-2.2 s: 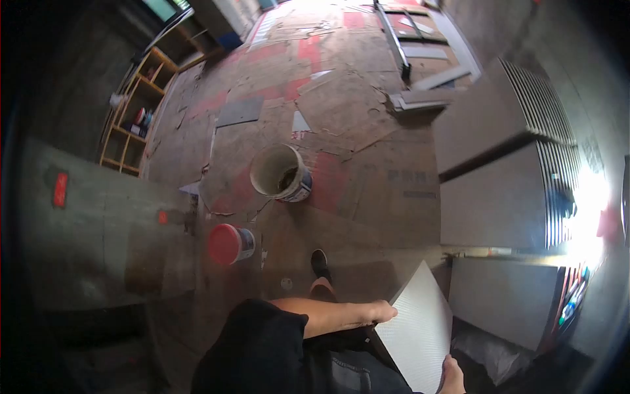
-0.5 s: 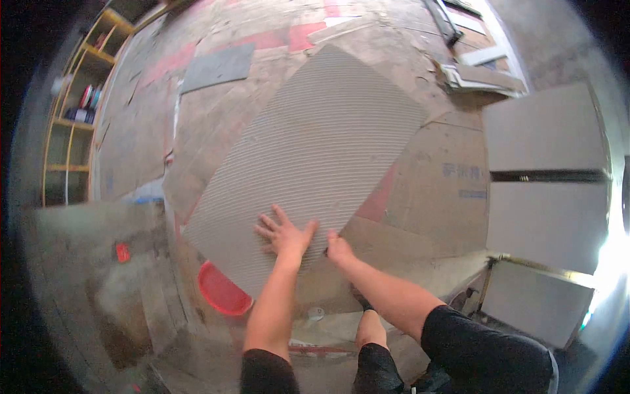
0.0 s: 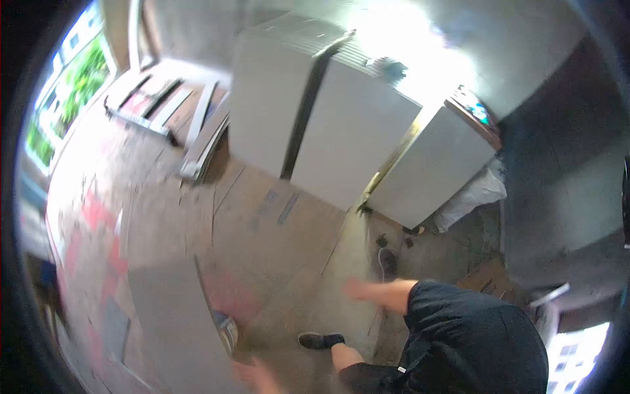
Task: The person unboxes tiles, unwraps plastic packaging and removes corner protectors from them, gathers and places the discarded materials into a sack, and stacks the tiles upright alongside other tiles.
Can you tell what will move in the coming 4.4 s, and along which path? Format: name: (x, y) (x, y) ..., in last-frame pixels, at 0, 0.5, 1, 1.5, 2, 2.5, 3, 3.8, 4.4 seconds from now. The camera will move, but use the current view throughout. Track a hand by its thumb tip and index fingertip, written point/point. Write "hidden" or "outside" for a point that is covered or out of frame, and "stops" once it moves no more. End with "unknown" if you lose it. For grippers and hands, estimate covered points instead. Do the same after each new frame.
large grey tile: (177, 325) (177, 325) (177, 325) (177, 325) (177, 325) (177, 325) (177, 325) (177, 325) (209, 386)
large grey tile: (433, 169) (427, 169) (423, 172) (420, 219) (418, 257) (381, 291) (257, 303) (244, 326) (243, 312)
left hand: (254, 358)/(234, 364) (430, 201)/(418, 200) (453, 102)/(441, 103) (429, 142)/(437, 154) (437, 203)/(431, 216) (384, 323)/(371, 335) outside outside outside
right hand: (345, 293)/(342, 290) (502, 150)/(497, 158) (485, 162)/(483, 162) (471, 204)/(465, 208) (451, 239)/(450, 245) (419, 252)/(423, 257) (258, 242)/(274, 242) (256, 295)/(262, 296) (258, 300)/(258, 303)

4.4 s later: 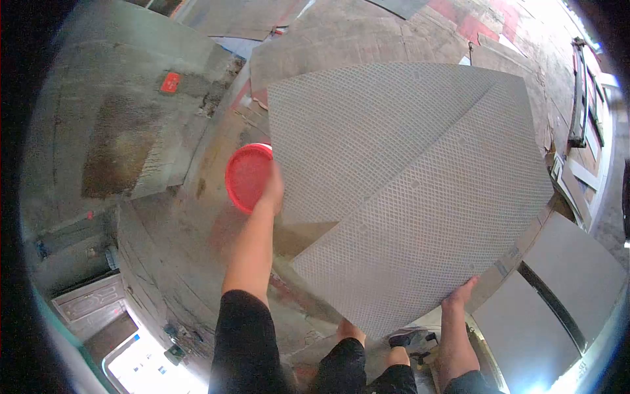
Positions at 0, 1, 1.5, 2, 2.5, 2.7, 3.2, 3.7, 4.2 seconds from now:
large grey tile: (433, 207) (410, 139) (562, 262) stops
clear water bottle with green cap: outside outside outside outside outside outside outside (558, 383) (558, 383)
left hand: (275, 159)/(285, 170) (287, 159)/(279, 159) (340, 180)/(309, 162) (476, 377)/(488, 360) outside outside outside outside (560, 386)/(562, 383)
right hand: (476, 274)/(464, 262) (434, 215)/(412, 221) (453, 261)/(446, 259) outside outside outside outside outside outside

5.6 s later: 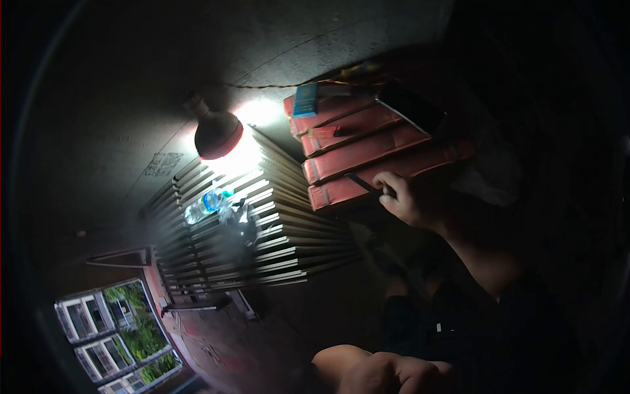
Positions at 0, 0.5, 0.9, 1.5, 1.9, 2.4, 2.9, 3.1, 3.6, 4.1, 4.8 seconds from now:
thin dark blade: (364, 184) (476, 202) (451, 208) (410, 215) (381, 220) (434, 214) (477, 208) (467, 201) (445, 187) hidden hidden
thin packing strap: (324, 196) (324, 196) (324, 196) (336, 234) (338, 208) (325, 199) stops
thin packing strap: hidden (452, 151) (452, 151) (452, 151) (452, 157) (452, 165) (451, 172) (455, 170) (454, 151) stops
left hand: outside (413, 212)/(405, 194) (416, 204)/(406, 198) (399, 255)/(389, 252) (355, 212)/(343, 215) (377, 244)/(379, 246) (460, 205)/(445, 188) (463, 190)/(454, 180) (453, 238)/(449, 237) (401, 244)/(392, 240) (392, 218)/(386, 213)
right hand: (383, 197)/(383, 188) (488, 219)/(491, 224) (458, 209)/(450, 193) (450, 241)/(447, 235) (401, 224)/(396, 226) (362, 225)/(362, 222) (494, 215)/(492, 211) (507, 200)/(506, 196) (464, 184)/(463, 180) (417, 219)/(416, 216) (408, 219)/(404, 213)

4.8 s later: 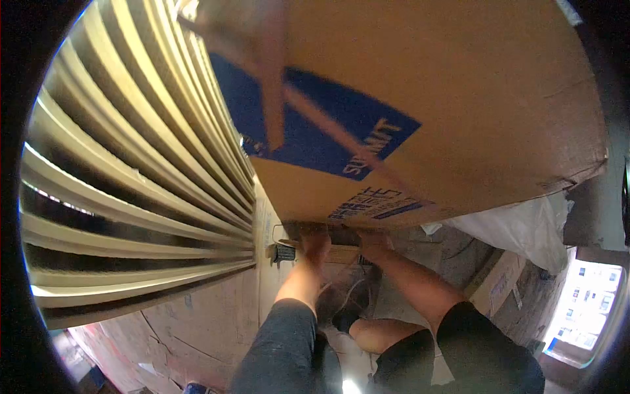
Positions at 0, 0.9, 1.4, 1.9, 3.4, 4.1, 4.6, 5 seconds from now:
thin dark blade: hidden (526, 63) outside stops
brown and red cardboard tile box: (404, 113) (404, 113) (406, 147) (399, 287) (365, 340) (359, 367) (354, 349) (340, 347)
thin packing strap: (597, 136) (597, 136) (597, 136) (597, 136) (543, 371) hidden hidden hidden
bundle of grey tiles: hidden hidden hidden hidden hidden outside (455, 361) (479, 261)
left hand: (328, 226)/(322, 215) (333, 324)/(265, 232) outside outside/(127, 324) unknown

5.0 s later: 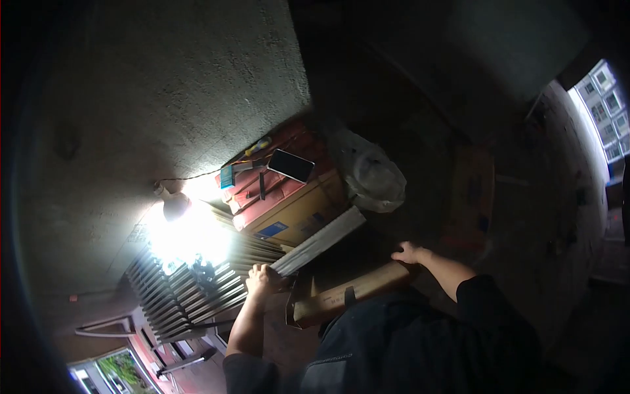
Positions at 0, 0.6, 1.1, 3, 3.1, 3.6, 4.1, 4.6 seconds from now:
brown and red cardboard tile box: (349, 291) (342, 286) (336, 295) (475, 209) stops
bundle of grey tiles: (317, 243) (303, 220) stops
left hand: (286, 281)/(266, 268) (288, 288)/(274, 278) (289, 308)/(298, 315) (309, 297)/(312, 299) (286, 290)/(290, 292) (253, 249)/(245, 247) (251, 242)/(247, 249) (260, 259)/(248, 261)
right hand: (391, 258)/(398, 249) (393, 264)/(409, 256) (385, 276)/(390, 277) (502, 270)/(505, 270) (462, 266)/(466, 261) (311, 254)/(306, 244) (294, 238)/(286, 231) (293, 252)/(281, 243)

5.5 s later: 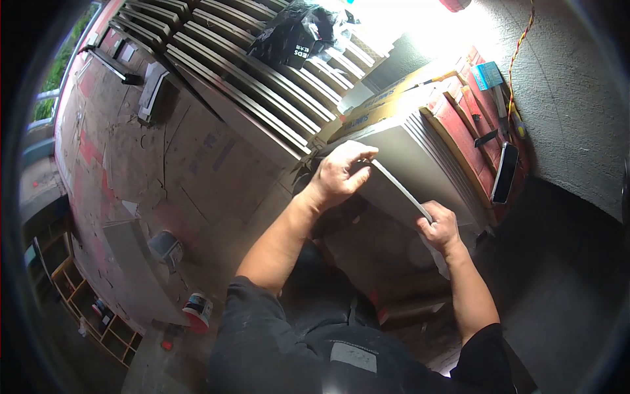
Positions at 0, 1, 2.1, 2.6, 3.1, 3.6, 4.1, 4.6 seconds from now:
large grey tile: (394, 192) (391, 173) (391, 178) (396, 180) (401, 179) (416, 197) (380, 257) (360, 260)
clear plastic wrap: hidden (405, 199) (378, 232) (361, 234) (354, 241) (399, 314) (447, 336) (446, 313)
left hand: (370, 170)/(373, 152) (399, 200)/(398, 195) (370, 288)/(366, 288) (413, 156)/(394, 149) (421, 143)/(390, 132) (406, 160)/(387, 157) (323, 237)/(301, 232) (397, 129)/(393, 119)
right hand: (420, 218)/(420, 210) (417, 170)/(424, 171) (361, 253)/(350, 257) (346, 268)/(343, 267) (326, 299)/(323, 300) (415, 354)/(418, 351) (461, 336)/(456, 329) (479, 316)/(465, 309)

